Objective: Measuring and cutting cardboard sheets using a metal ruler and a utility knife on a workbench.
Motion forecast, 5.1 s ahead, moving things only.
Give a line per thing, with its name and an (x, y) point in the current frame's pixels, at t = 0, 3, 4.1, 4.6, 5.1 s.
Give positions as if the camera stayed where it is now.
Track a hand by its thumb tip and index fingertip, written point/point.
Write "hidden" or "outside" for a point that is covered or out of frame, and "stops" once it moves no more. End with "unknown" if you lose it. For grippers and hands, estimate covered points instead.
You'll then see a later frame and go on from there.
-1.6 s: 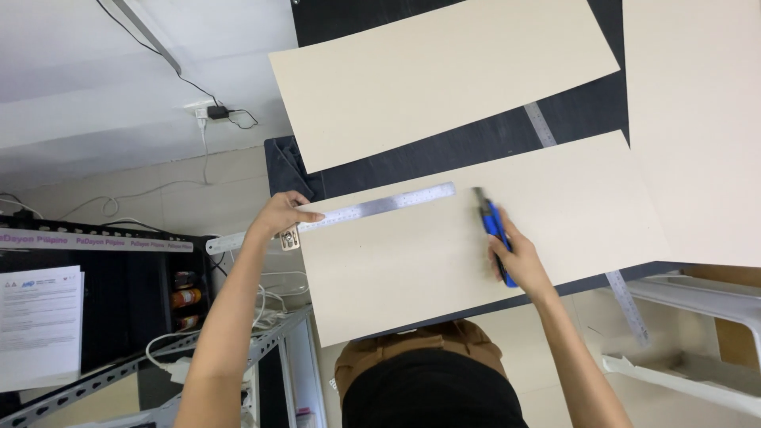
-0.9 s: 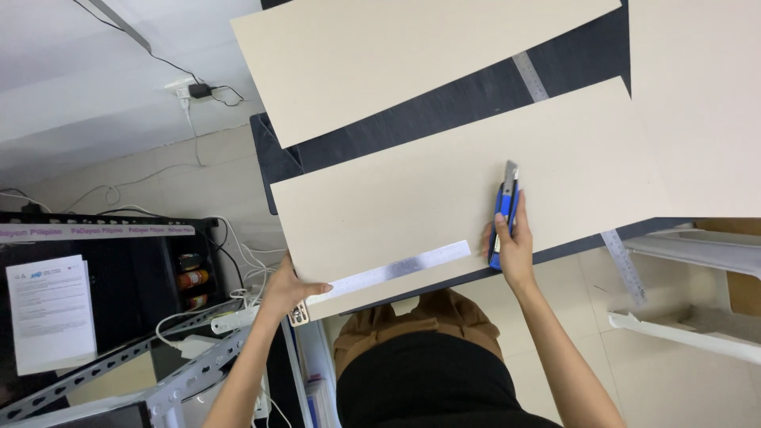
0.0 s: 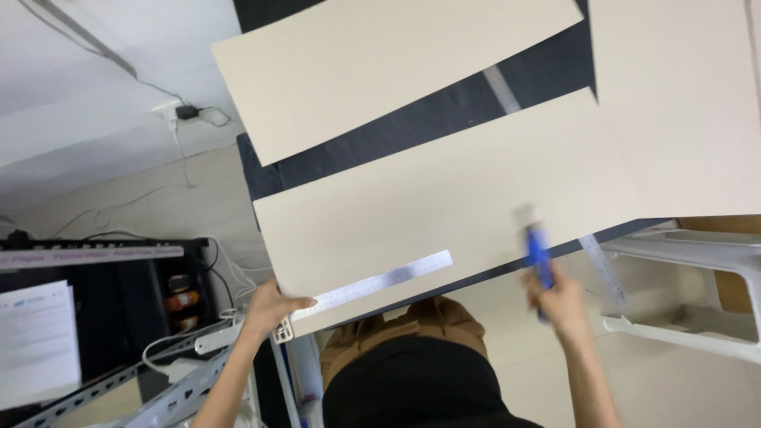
blue utility knife: (537, 256) (576, 112) (408, 156) (459, 193) (453, 215)
steel ruler with wooden stop: (331, 298) (282, 198) (284, 182) (291, 203) (313, 268)
beige cardboard sheet: (678, 101) (443, 183) (420, 184) (423, 181) (427, 188)
left hand: (315, 303)/(295, 277) (260, 206)/(230, 169) (265, 179)/(256, 177) (273, 209)/(226, 172) (298, 267)/(251, 227)
right hand: (525, 276)/(529, 276) (567, 128)/(574, 115) (419, 173)/(408, 148) (458, 195)/(471, 168) (452, 230)/(457, 199)

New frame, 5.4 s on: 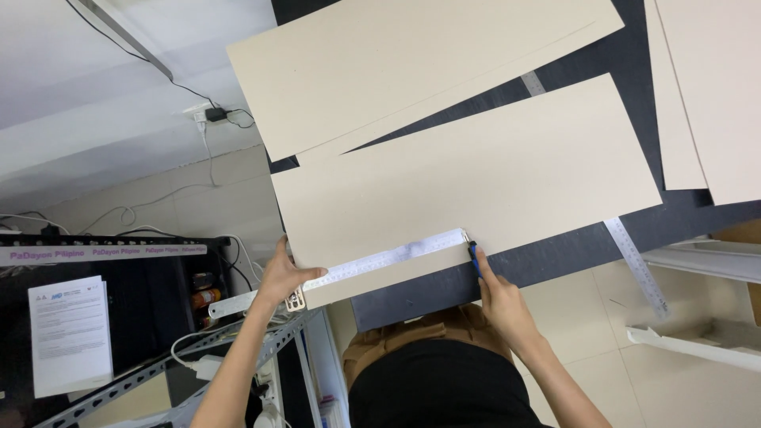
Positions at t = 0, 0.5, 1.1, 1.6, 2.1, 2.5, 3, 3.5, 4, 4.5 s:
blue utility knife: (476, 258) (540, 276) (546, 253) (715, 95) (513, 130) (519, 179) (452, 198) (488, 220) (493, 216) (490, 229)
steel ruler with wooden stop: (340, 272) (336, 280) (375, 288) (300, 184) (329, 224) (334, 226) (330, 225) (326, 226) (322, 219) (337, 290)
beige cardboard sheet: (466, 193) (466, 193) (484, 191) (579, 167) (474, 223) (471, 224) (470, 226) (470, 226) (466, 215) (464, 215)
left hand: (326, 269)/(287, 236) (334, 281)/(309, 257) (337, 301)/(316, 260) (239, 243)/(232, 220) (293, 242)/(268, 205) (305, 235)/(291, 204) (308, 233)/(300, 229) (308, 233)/(299, 229) (304, 226)/(276, 187) (323, 293)/(278, 243)
right hand: (483, 282)/(476, 251) (512, 277)/(518, 272) (531, 239)/(538, 240) (684, 115)/(691, 118) (493, 137)/(498, 135) (513, 180)/(523, 171) (466, 220)/(453, 189) (489, 234)/(487, 204) (470, 236)/(502, 193) (482, 238)/(498, 208)

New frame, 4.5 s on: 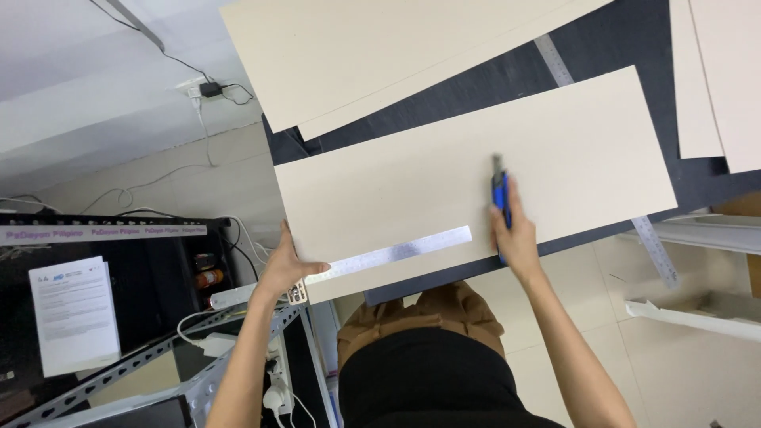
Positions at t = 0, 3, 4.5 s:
blue utility knife: (502, 200) (725, 223) outside
steel ruler with wooden stop: (345, 266) (512, 206) (512, 206)
beige cardboard sheet: (694, 95) (611, 90) (502, 137)
beige cardboard sheet: (731, 77) (717, 17) outside
right hand: (494, 209)/(511, 178) (697, 208)/(697, 203) outside

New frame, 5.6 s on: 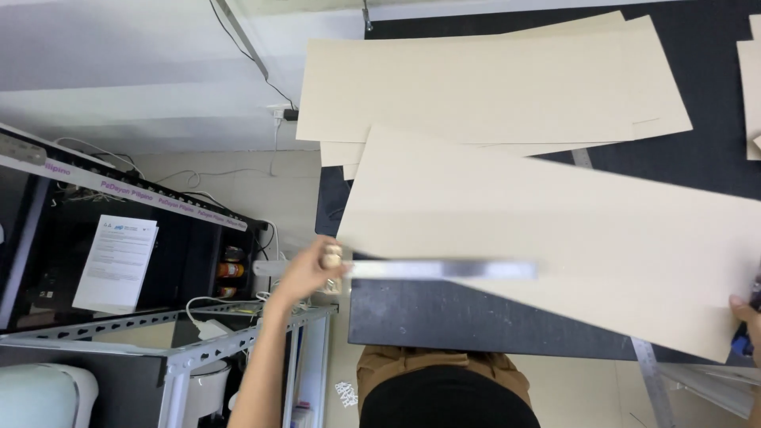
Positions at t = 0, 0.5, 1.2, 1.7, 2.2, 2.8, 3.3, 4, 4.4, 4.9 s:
blue utility knife: (747, 331) (636, 271) (505, 251) (462, 250) (440, 247) (467, 276) (495, 301) (491, 303) (489, 333) (528, 361)
steel ruler with wooden stop: (398, 270) (339, 223) (341, 231) (340, 231) (340, 231) (334, 229) (331, 280) (331, 321) (330, 321) (323, 320)
beige cardboard sheet: (553, 238) (487, 284) (458, 277) (453, 280) (453, 280) (453, 280) (461, 276) (461, 278) (460, 277) (445, 280)
left hand: (352, 270)/(344, 250) (304, 222)/(291, 208) (309, 233)/(310, 223) (362, 231)/(350, 221) (361, 229)/(351, 222) (331, 220)/(313, 185) (303, 281)/(294, 232) (308, 321)/(296, 273) (303, 319)/(294, 282) (300, 318)/(292, 286)
right hand: (720, 289)/(740, 275) (613, 278)/(626, 272) (495, 261)/(515, 248) (451, 263)/(469, 236) (436, 266)/(442, 234) (457, 277)/(481, 260) (476, 301)/(486, 302) (483, 302)/(487, 298) (478, 339)/(492, 333) (518, 352)/(526, 357)

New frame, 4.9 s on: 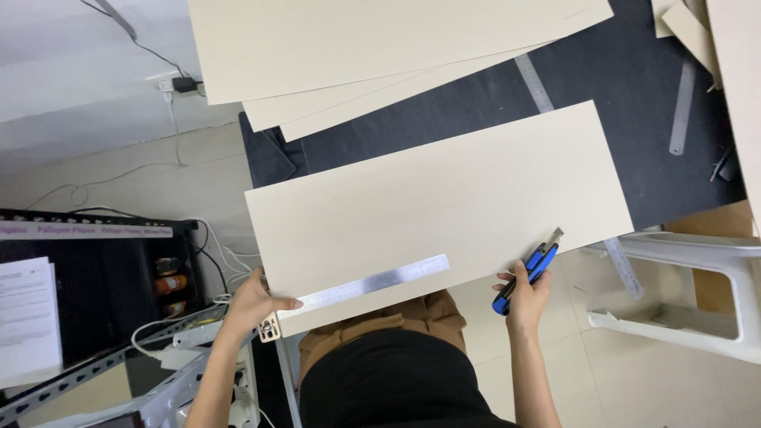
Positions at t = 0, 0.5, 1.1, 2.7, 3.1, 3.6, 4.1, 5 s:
blue utility knife: (530, 270) (512, 227) (447, 249) outside (443, 90) (563, 175) (506, 157) (491, 169)
steel ruler with wooden stop: (319, 298) (301, 258) (300, 252) (274, 197) (309, 214) (318, 193) (323, 190) (323, 186)
beige cardboard sheet: (438, 218) (431, 178) (428, 174) (637, 136) (495, 170) (475, 179) (479, 173) (479, 173)
left hand: (300, 304)/(273, 274) (286, 264)/(258, 239) (289, 256)/(260, 234) (231, 245)/(209, 221) (266, 248)/(247, 231) (302, 200)/(277, 172) (310, 194)/(295, 188) (310, 193)/(293, 189)
right hand: (521, 265)/(526, 267) (502, 228)/(507, 226) (451, 273)/(443, 239) (753, 55)/outside (458, 115)/(452, 90) (550, 168)/(557, 168) (504, 171)/(513, 145) (492, 181)/(492, 151)

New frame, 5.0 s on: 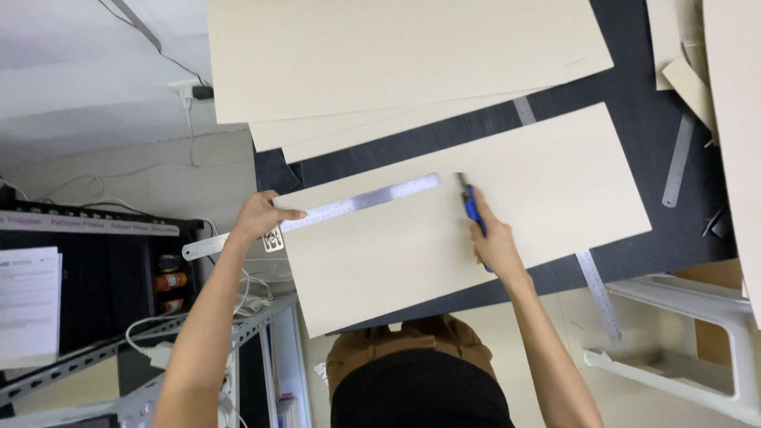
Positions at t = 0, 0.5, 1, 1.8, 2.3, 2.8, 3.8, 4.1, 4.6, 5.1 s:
blue utility knife: (473, 214) (493, 223) (477, 275) (617, 291) outside (722, 331) (602, 292) (701, 234) (698, 152) (714, 160)
steel ruler with wooden stop: (315, 214) (325, 256) (333, 296) (330, 294) (332, 293) (356, 283) (602, 187) (680, 175) (631, 164) (635, 164)
long steel ruler: (566, 214) (566, 214) (566, 214) (566, 214) (658, 240) outside (467, 211) (467, 211) (475, 211) (467, 214)
beige cardboard sheet: (464, 218) (464, 218) (474, 206) stops
left hand: (301, 220)/(286, 214) (319, 257)/(280, 213) (323, 294)/(290, 261) (319, 295)/(303, 272) (322, 296)/(306, 276) (353, 286)/(325, 266) (579, 252)/(575, 227) (521, 227)/(528, 200) (489, 222)/(483, 189) (481, 223)/(471, 195)
right hand: (473, 227)/(476, 197) (470, 247)/(506, 206) (478, 297)/(479, 265) (578, 300)/(611, 303) (721, 325)/outside (681, 350)/(703, 345) (561, 289)/(581, 287) (658, 249)/(682, 241) (664, 170)/(701, 174) (677, 174)/(693, 170)

